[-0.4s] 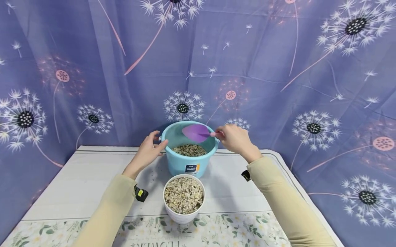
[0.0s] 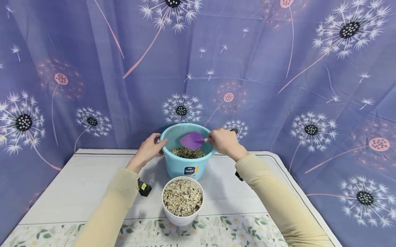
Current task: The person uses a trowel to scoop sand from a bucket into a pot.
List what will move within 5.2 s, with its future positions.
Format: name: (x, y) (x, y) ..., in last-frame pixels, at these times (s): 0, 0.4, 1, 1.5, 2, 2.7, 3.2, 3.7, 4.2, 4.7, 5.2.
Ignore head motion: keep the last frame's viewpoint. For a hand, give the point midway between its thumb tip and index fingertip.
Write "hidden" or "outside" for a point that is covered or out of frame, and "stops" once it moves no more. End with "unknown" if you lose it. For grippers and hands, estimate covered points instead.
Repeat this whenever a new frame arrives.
purple trowel with pink handle: (196, 141) (196, 140) (190, 146) (190, 150) (193, 154) (192, 153) (191, 152) (191, 147) (197, 143) (201, 150) (200, 171)
left hand: (166, 137) (166, 138) (166, 138) (166, 138) (166, 138) (166, 138) (166, 138) (166, 138) (167, 137) (162, 154) (171, 195)
right hand: (210, 142) (208, 139) (200, 141) (201, 145) (203, 155) (201, 153) (203, 151) (204, 146) (211, 143) (221, 151) (218, 170)

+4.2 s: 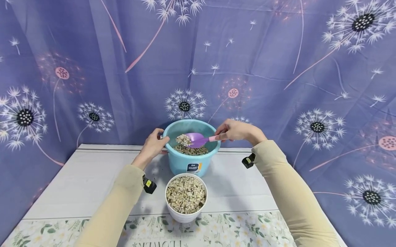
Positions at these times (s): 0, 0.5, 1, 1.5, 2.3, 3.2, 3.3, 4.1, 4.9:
purple trowel with pink handle: (201, 140) (205, 148) (204, 169) (201, 182) (201, 183) (199, 183) (199, 183) (197, 175) (201, 167)
left hand: (170, 134) (165, 152) (175, 193) (177, 192) stops
right hand: (215, 140) (225, 149) (222, 169) (218, 183) (219, 184) (216, 183) (216, 182) (216, 179) (222, 170)

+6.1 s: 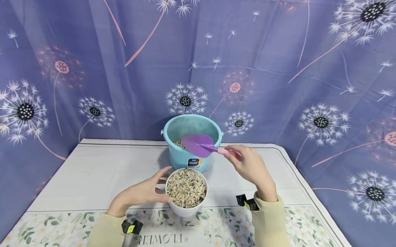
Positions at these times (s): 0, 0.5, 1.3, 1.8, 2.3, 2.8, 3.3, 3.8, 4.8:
purple trowel with pink handle: (205, 145) (205, 134) (200, 134) (196, 135) (196, 136) (197, 146) (194, 144) (197, 137) (201, 146)
left hand: (173, 181) (168, 155) (169, 131) (169, 131) (170, 131) (170, 130) (169, 130) (169, 130) (163, 146)
right hand: (226, 152) (221, 139) (213, 134) (208, 133) (207, 130) (209, 144) (205, 142) (209, 137) (221, 147)

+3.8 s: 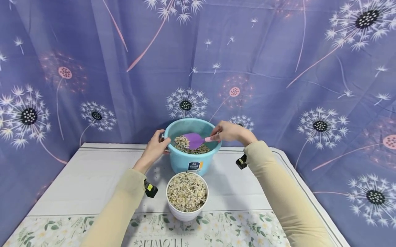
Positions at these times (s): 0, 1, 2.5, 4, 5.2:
purple trowel with pink handle: (197, 141) (201, 149) (204, 182) (199, 185) (198, 156)
left hand: (170, 134) (163, 150) (179, 188) (179, 188) (176, 181)
right hand: (210, 141) (221, 150) (222, 183) (220, 182) (217, 162)

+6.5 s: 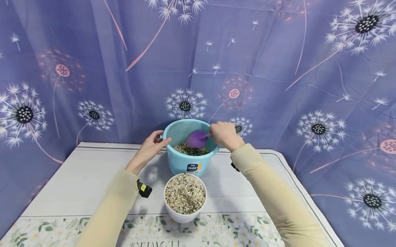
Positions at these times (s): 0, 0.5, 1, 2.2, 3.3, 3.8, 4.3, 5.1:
purple trowel with pink handle: (200, 139) (194, 143) (195, 149) (194, 147) (203, 141) (209, 162) (206, 176) (202, 179)
left hand: (169, 134) (169, 135) (170, 136) (170, 136) (164, 142) (170, 177) (177, 191) (177, 192)
right hand: (212, 137) (205, 137) (206, 145) (208, 144) (220, 143) (229, 162) (223, 178) (217, 180)

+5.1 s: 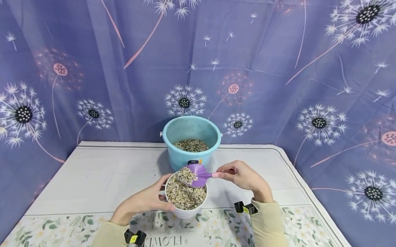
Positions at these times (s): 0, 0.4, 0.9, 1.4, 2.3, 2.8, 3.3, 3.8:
purple trowel with pink handle: (202, 175) (200, 173) (198, 172) (198, 173) (198, 165) (202, 145) (201, 129) (198, 135)
right hand: (217, 176) (217, 174) (217, 173) (218, 173) (219, 166) (221, 151) (218, 132) (210, 134)

